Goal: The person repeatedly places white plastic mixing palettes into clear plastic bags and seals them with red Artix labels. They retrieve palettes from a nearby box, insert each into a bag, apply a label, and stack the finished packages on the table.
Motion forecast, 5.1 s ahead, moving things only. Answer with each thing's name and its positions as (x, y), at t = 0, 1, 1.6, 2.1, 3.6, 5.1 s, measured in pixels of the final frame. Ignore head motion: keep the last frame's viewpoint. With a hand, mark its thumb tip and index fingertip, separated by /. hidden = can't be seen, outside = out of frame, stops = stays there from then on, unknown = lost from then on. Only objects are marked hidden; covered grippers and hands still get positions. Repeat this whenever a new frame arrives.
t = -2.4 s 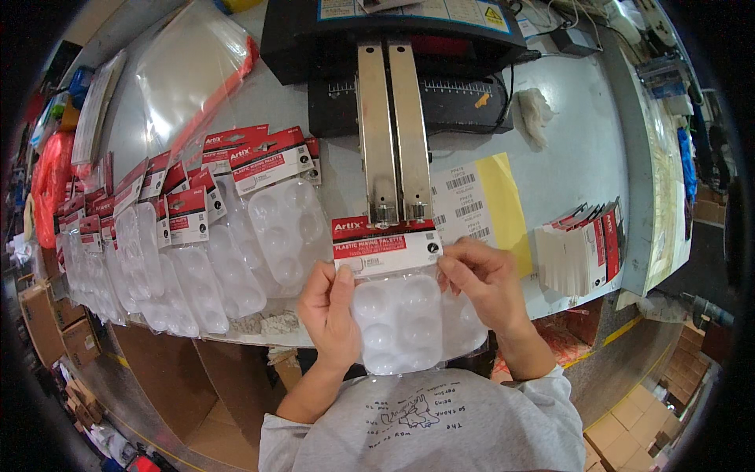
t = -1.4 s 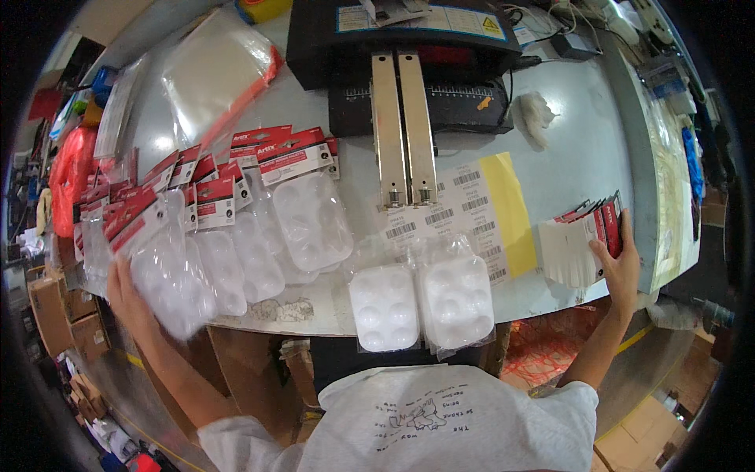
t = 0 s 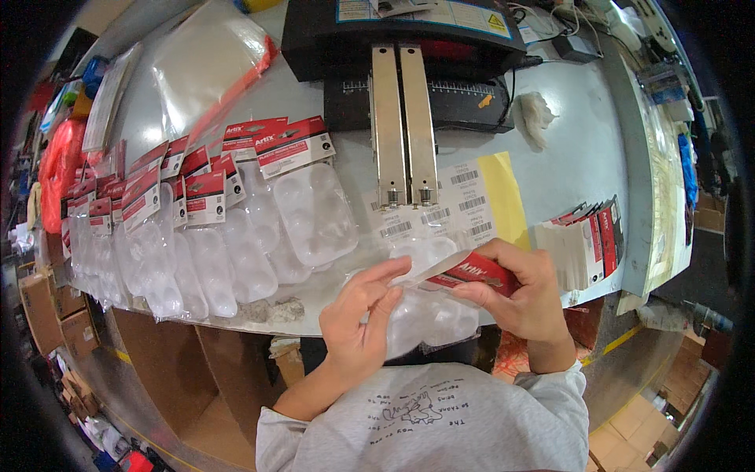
white palette in clear bag: (407, 309) (396, 317) (396, 294) (394, 276) (158, 260) hidden
white palette in clear bag: (378, 306) (378, 306) (378, 306) (378, 306) (419, 334) (145, 277)
red Artix header card: (466, 271) (404, 251) (388, 219) (385, 193) (147, 193) hidden
red Artix header card: hidden hidden hidden hidden (442, 277) (112, 215)
left hand: (396, 287)/(392, 295) (362, 278)/(365, 273) (352, 230)/(360, 246) (352, 223)/(353, 239) (401, 295)/(403, 296) (99, 255)/(91, 253)
right hand: (460, 293)/(474, 261) (456, 278)/(453, 276) (441, 235)/(435, 245) (463, 219)/(458, 214) (432, 294)/(449, 268) (587, 245)/(616, 212)

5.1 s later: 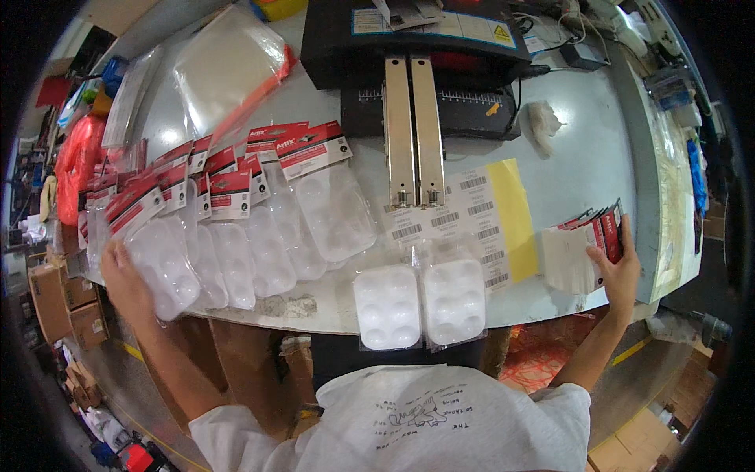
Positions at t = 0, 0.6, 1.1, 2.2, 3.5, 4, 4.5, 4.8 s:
white palette in clear bag: (388, 307) (403, 311) (417, 332) (403, 278) (175, 268) stops
white palette in clear bag: hidden hidden hidden (398, 326) (397, 308) (408, 321) (399, 310) (401, 309)
red Artix header card: (134, 208) (154, 190) (154, 190) (154, 190) hidden hidden hidden hidden
red Artix header card: (609, 234) (557, 225) (447, 274) (393, 199) (150, 207) stops
red Artix header card: hidden hidden hidden hidden (583, 253) (437, 270) (414, 255) (404, 248)
left hand: (119, 244)/(110, 243) (373, 276)/(357, 272) (402, 299)/(404, 293) (361, 221)/(365, 240) (377, 294)/(367, 293) (395, 292)/(396, 288) (372, 275)/(373, 273) (364, 265)/(368, 275)
right hand: (592, 251)/(622, 218) (551, 242)/(579, 210) (434, 278)/(441, 256) (446, 223)/(441, 235) (556, 257)/(577, 229) (426, 284)/(442, 264) (448, 275)/(453, 268) (449, 275)/(446, 286)

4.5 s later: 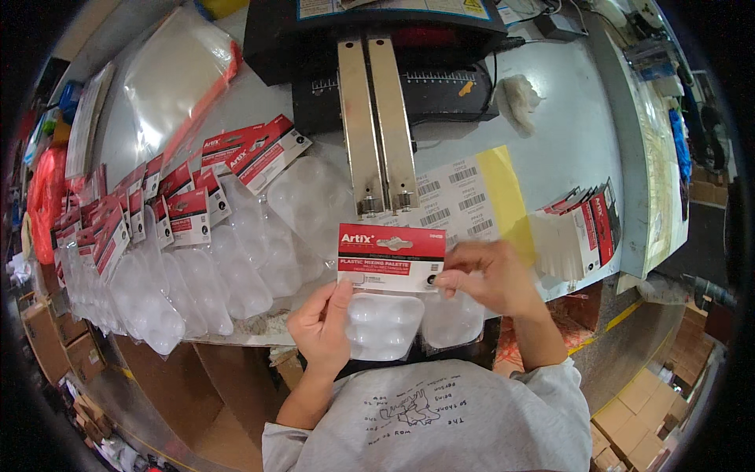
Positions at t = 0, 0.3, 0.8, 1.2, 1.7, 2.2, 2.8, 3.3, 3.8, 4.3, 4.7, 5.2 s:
white palette in clear bag: (382, 321) (383, 319) (381, 270) (383, 269) (150, 310) (143, 306) (143, 306) (143, 306) (143, 306) (143, 306) (143, 306) hidden
white palette in clear bag: (453, 319) (453, 319) (453, 319) (453, 319) (453, 319) (453, 319) (422, 334) (418, 337) (394, 320) (385, 294) (385, 273) (120, 310)
red Artix header card: (392, 258) (380, 252) (362, 193) (365, 189) (103, 250) (112, 239) (112, 239) (112, 239) (112, 239) (112, 239) (112, 239) hidden
red Artix header card: hidden hidden hidden hidden (598, 213) (606, 217) (449, 263) (440, 276) (387, 248) (369, 217) (364, 191) (81, 250)
left hand: (349, 286)/(350, 281) (339, 275)/(344, 285) (327, 214)/(336, 234) (329, 212)/(339, 230) (104, 296)/(115, 294) (430, 267)/(409, 259) (404, 292)/(412, 287) (397, 292)/(399, 293) (346, 276)/(358, 281) (333, 239)/(347, 249) (330, 209)/(343, 229) (71, 289)/(77, 288)
right hand: (431, 277)/(435, 267) (432, 276)/(430, 287) (422, 212)/(416, 222) (425, 208)/(416, 214) (586, 226)/(615, 192) (585, 228)/(608, 206) (439, 269)/(450, 248) (432, 292)/(444, 260) (443, 271)/(438, 275) (424, 228)/(422, 239) (423, 205)/(418, 213) (584, 235)/(614, 196)

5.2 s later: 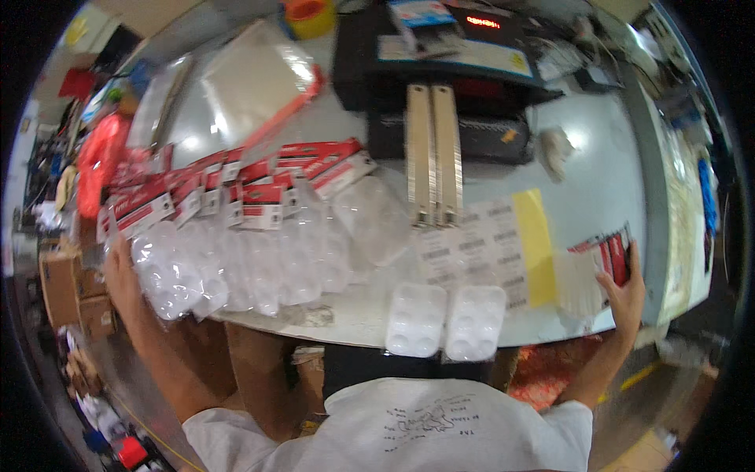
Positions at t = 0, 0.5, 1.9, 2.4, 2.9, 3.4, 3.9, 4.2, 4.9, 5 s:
white palette in clear bag: (165, 271) (193, 268) hidden hidden hidden hidden hidden hidden hidden hidden
white palette in clear bag: (475, 322) (475, 322) (415, 323) (420, 284) (385, 334) (196, 270) stops
white palette in clear bag: (415, 319) (415, 319) (415, 319) (415, 319) (415, 319) (415, 319) (423, 317) (420, 325) (428, 335) (421, 328)
red Artix header card: (142, 208) (179, 207) hidden hidden hidden hidden hidden hidden hidden hidden
red Artix header card: (616, 257) (620, 262) (422, 257) (416, 213) (404, 264) (179, 206) stops
red Artix header card: hidden hidden hidden hidden hidden (622, 257) (621, 256) (618, 265) (452, 294) (437, 279)
left hand: (122, 237)/(126, 240) (463, 293)/(451, 287) (382, 271)/(387, 284) (382, 234)/(388, 250) (338, 267)/(346, 270) (299, 285)/(276, 267) (414, 296)/(394, 287) (408, 307)/(400, 300) (414, 305)/(413, 306) (399, 295)/(400, 298)
right hand: (603, 276)/(633, 241) (602, 270)/(629, 247) (462, 276)/(458, 286) (463, 235)/(457, 243) (575, 241)/(588, 222) (608, 268)/(632, 241) (606, 262)/(630, 247) (585, 278)/(613, 249) (452, 299)/(461, 275) (460, 287)/(466, 268)

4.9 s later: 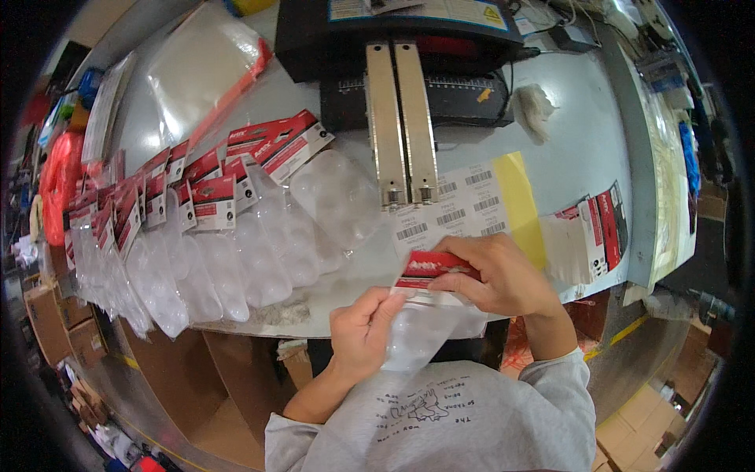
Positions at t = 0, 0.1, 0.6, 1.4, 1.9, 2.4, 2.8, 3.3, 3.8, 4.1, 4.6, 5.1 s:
white palette in clear bag: (415, 333) (407, 326) (399, 322) (399, 264) (400, 262) (127, 286) (155, 290) stops
white palette in clear bag: (467, 321) (467, 321) (467, 321) (467, 321) (467, 321) (467, 321) (467, 321) (451, 329) (439, 322) (411, 310) (432, 328) (404, 313)
red Artix header card: (436, 277) (417, 263) (394, 250) (384, 189) (389, 187) (91, 240) (126, 223) stops
red Artix header card: hidden hidden hidden hidden hidden (605, 216) (608, 223) (490, 265) (460, 271) (427, 252) (453, 276) (406, 241)
left hand: (395, 293)/(394, 292) (377, 284)/(378, 285) (353, 264)/(359, 278) (349, 206)/(356, 227) (357, 207)/(363, 219) (78, 268)/(89, 276) (441, 279)/(417, 262) (428, 291)/(429, 285) (408, 287)/(408, 288) (387, 277)/(387, 279) (412, 295)/(410, 298) (362, 270)/(371, 274)
right hand: (437, 283)/(443, 254) (445, 269)/(449, 246) (444, 269)/(440, 274) (439, 203)/(435, 209) (441, 205)/(436, 210) (595, 242)/(619, 208) (588, 244)/(618, 214) (489, 288)/(494, 251) (466, 272)/(474, 255) (469, 249)/(468, 231) (445, 244)/(439, 237) (453, 266)/(446, 267)

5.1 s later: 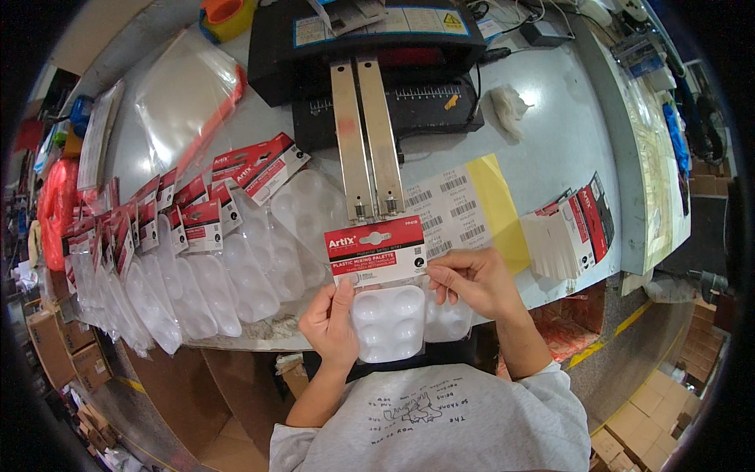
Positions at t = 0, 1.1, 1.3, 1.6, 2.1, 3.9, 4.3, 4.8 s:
white palette in clear bag: (388, 321) (382, 277) (323, 292) (279, 268) (279, 268) (279, 268) (279, 268) hidden
white palette in clear bag: (448, 319) (448, 319) (448, 319) (448, 319) (425, 333) (374, 272) (387, 280) (343, 336)
red Artix header card: (376, 251) (360, 203) (297, 214) (225, 228) stops
red Artix header card: hidden hidden hidden (585, 205) (554, 247) (358, 203) (350, 199) (298, 253)
left hand: (343, 282)/(353, 286) (330, 226)/(341, 240) (260, 240)/(267, 241) (390, 266)/(358, 251) (410, 296)/(412, 286) (326, 226)/(337, 239) (322, 219)/(331, 234) (311, 282)/(265, 249)
right hand: (432, 272)/(426, 274) (416, 217)/(409, 223) (526, 219)/(544, 199) (563, 224)/(600, 190) (523, 261)/(548, 226) (411, 216)/(404, 223) (401, 213)/(395, 221) (378, 276)/(379, 267)

